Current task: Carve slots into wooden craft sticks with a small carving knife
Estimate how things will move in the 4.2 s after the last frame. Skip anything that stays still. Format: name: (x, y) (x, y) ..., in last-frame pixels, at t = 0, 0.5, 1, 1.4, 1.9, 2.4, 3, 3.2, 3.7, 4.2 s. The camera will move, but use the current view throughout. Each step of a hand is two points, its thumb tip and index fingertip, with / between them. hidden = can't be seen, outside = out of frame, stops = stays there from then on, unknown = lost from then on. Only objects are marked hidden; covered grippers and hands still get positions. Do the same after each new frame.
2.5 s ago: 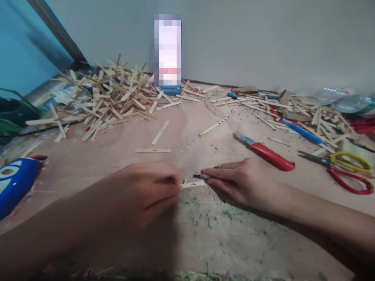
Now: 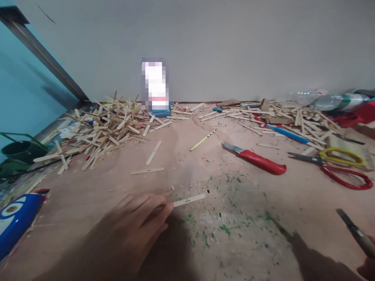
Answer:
wooden craft stick: (187, 201) (197, 229) (209, 253) (203, 257) (195, 252) stops
small carving knife: hidden hidden (280, 277) (229, 268) (221, 265) (224, 267) (227, 267) stops
left hand: (155, 219)/(172, 213) (185, 228)/(200, 215) (174, 235)/(187, 254) (174, 238)/(184, 259) (181, 242)/(180, 265) (184, 242)/(177, 272) (183, 242)/(179, 270) (183, 242)/(177, 272) (183, 244)/(180, 271) (179, 244)/(180, 270)

